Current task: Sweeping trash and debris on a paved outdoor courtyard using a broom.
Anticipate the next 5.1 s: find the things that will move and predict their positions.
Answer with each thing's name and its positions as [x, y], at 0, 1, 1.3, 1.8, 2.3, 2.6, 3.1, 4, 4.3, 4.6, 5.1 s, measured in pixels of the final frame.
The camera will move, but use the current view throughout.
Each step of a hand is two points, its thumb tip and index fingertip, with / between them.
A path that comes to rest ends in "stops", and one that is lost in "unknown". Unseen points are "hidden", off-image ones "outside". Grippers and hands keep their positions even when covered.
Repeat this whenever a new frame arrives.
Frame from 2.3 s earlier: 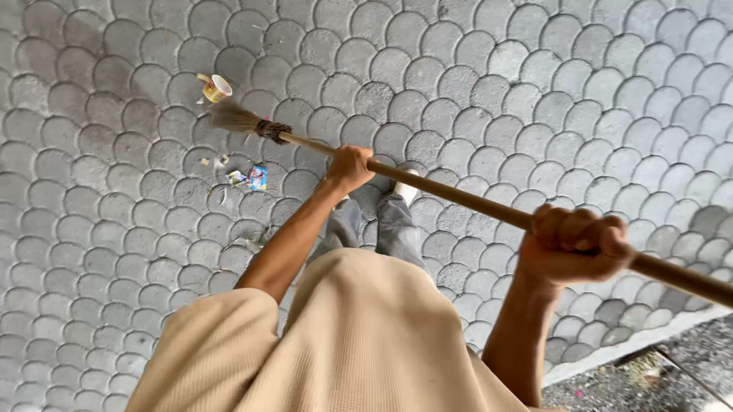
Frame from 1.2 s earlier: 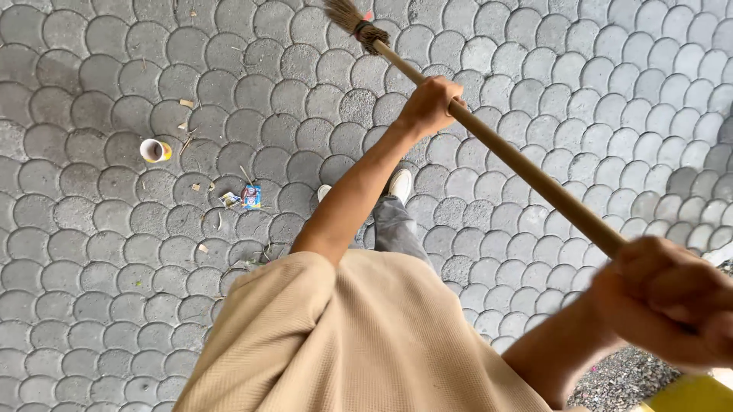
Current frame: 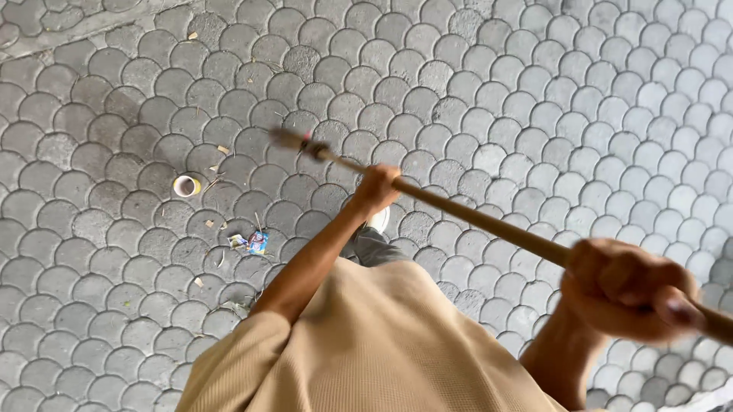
wooden-handled stick broom: [403, 187] [440, 106] [360, 130] [394, 112] [396, 105] [379, 135] [411, 84] [341, 39] [306, 55] outside outside
left hand: [403, 179]/[396, 187] [438, 122]/[429, 126] [356, 153]/[352, 157] [399, 128]/[395, 129] [415, 119]/[408, 120] [389, 152]/[382, 156] [433, 104]/[421, 107] [374, 70]/[362, 75] [327, 84]/[315, 94] [356, 22]/[345, 29] [324, 39]/[318, 41]
right hand: [669, 289]/[647, 314] [650, 123]/[641, 150] [577, 83]/[572, 114] [455, 149]/[453, 160] [421, 176]/[424, 187] [417, 169]/[421, 181] [505, 127]/[488, 155] [452, 54]/[439, 80] outside/[462, 18] outside outside

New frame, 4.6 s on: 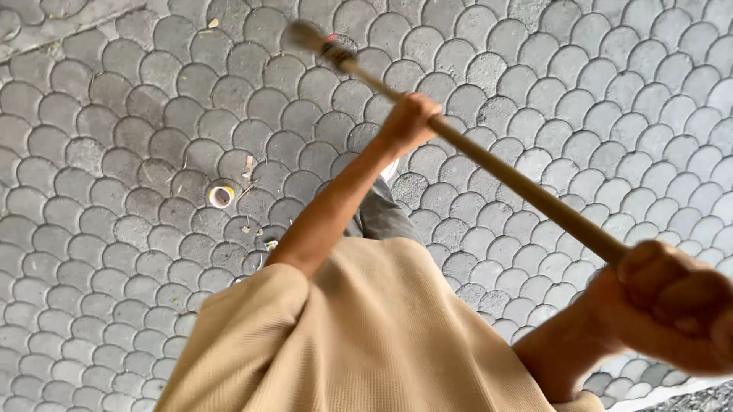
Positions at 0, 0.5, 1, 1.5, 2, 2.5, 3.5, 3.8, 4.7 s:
wooden-handled stick broom: [442, 128] [417, 108] [497, 44] [397, 98] [380, 46] [373, 54] [442, 81] [404, 135] [342, 135]
left hand: [446, 117]/[433, 127] [400, 116]/[395, 122] [472, 54]/[465, 57] [374, 111]/[370, 111] [421, 71]/[415, 71] [361, 37]/[373, 56] [446, 64]/[439, 70] [414, 121]/[403, 124] [350, 135]/[351, 140]
right hand: [730, 313]/[690, 330] [673, 96]/[675, 126] outside [628, 71]/[623, 84] [504, 155]/[513, 128] [396, 82]/[394, 71] [464, 104]/[462, 80] [435, 154]/[430, 141] [375, 153]/[369, 139]

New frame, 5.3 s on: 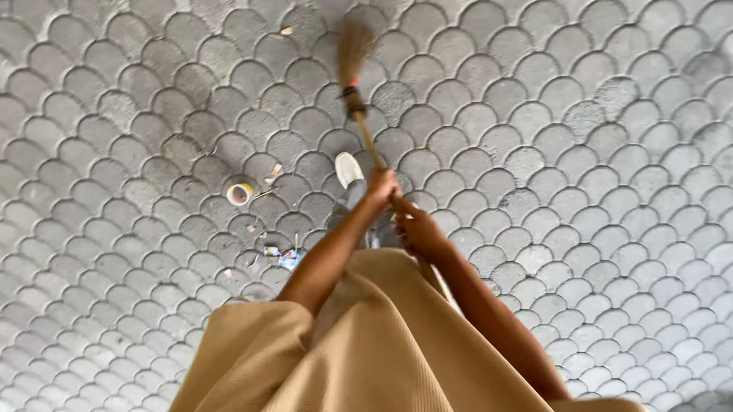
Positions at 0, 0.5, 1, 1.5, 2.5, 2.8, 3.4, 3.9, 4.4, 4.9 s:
wooden-handled stick broom: [384, 177] [458, 132] [345, 138] [411, 108] [379, 89] [508, 41] [352, 51] outside outside outside
left hand: [393, 172]/[396, 177] [472, 121]/[471, 124] [352, 130]/[351, 132] [423, 131]/[421, 132] [391, 90]/[392, 102] [518, 42]/[513, 52] [347, 49]/[349, 57] outside/[441, 1] outside outside
right hand: [403, 216]/[399, 199] [466, 175]/[475, 155] [363, 176]/[366, 154] [431, 147]/[425, 126] [408, 124]/[402, 103] [534, 80]/[540, 52] [398, 68]/[383, 49] [461, 49]/[445, 41] outside outside

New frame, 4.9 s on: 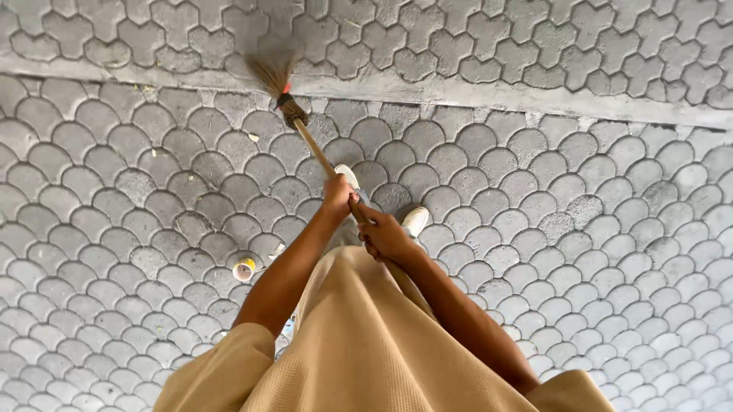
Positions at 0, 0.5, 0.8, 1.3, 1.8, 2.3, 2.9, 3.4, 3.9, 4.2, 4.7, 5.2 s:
wooden-handled stick broom: [340, 187] [424, 165] [318, 182] [438, 139] [434, 91] [417, 103] [488, 75] [546, 22] [423, 1] outside outside outside
left hand: [344, 174]/[351, 182] [436, 152]/[436, 163] [323, 169]/[332, 181] [450, 132]/[449, 146] [447, 109]/[438, 109] [413, 99]/[420, 111] [490, 101]/[484, 100] [544, 28]/[543, 39] [418, 11]/[412, 25] outside outside/[430, 15] outside
right hand: [364, 226]/[361, 203] [436, 202]/[437, 186] [339, 217]/[332, 192] [446, 176]/[449, 155] [465, 135]/[463, 107] [444, 131]/[436, 108] [521, 90]/[516, 67] [585, 47]/[585, 25] [471, 12]/[456, 1] outside [461, 8]/outside outside

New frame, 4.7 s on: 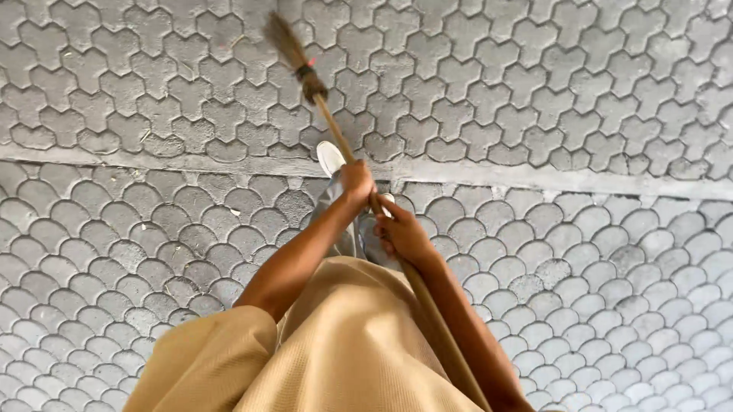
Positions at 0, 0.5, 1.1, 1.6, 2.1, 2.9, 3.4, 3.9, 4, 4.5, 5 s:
wooden-handled stick broom: [360, 176] [400, 147] [423, 92] [382, 89] [353, 63] [392, 1] outside outside outside outside [278, 6]
left hand: [368, 166]/[371, 182] [408, 133]/[413, 147] [436, 92]/[436, 107] [402, 109]/[397, 100] [359, 67]/[362, 77] [391, 12]/[401, 21] outside outside outside outside [313, 21]/[311, 26]
right hand: [381, 218]/[379, 196] [407, 174]/[405, 163] [419, 127]/[424, 109] [390, 132]/[389, 109] [372, 66]/[366, 72] outside outside outside outside outside outside

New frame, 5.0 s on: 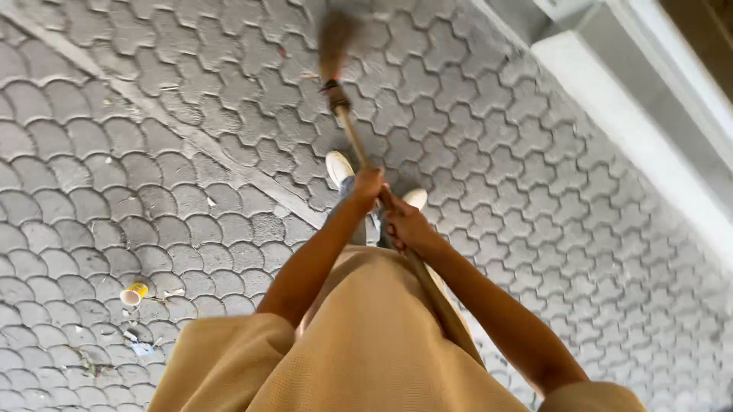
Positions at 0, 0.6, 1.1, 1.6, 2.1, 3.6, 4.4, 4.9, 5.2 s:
wooden-handled stick broom: [373, 180] [236, 112] [232, 192] [264, 271] [294, 226] [169, 123] [157, 162] [264, 262] [170, 195]
left hand: [387, 179]/[383, 180] [239, 93]/[254, 105] [223, 183]/[236, 182] [267, 261]/[269, 256] [292, 225]/[296, 222] [176, 109]/[188, 118] [160, 144]/[180, 156] [270, 247]/[276, 249] [177, 170]/[193, 180]
right hand: [391, 215]/[389, 192] [281, 152]/[284, 150] [256, 171]/[257, 174] [267, 267]/[272, 261] [278, 226]/[286, 226] [154, 129]/[159, 119] [144, 178]/[150, 168] [246, 270]/[250, 264] [155, 217]/[158, 208]

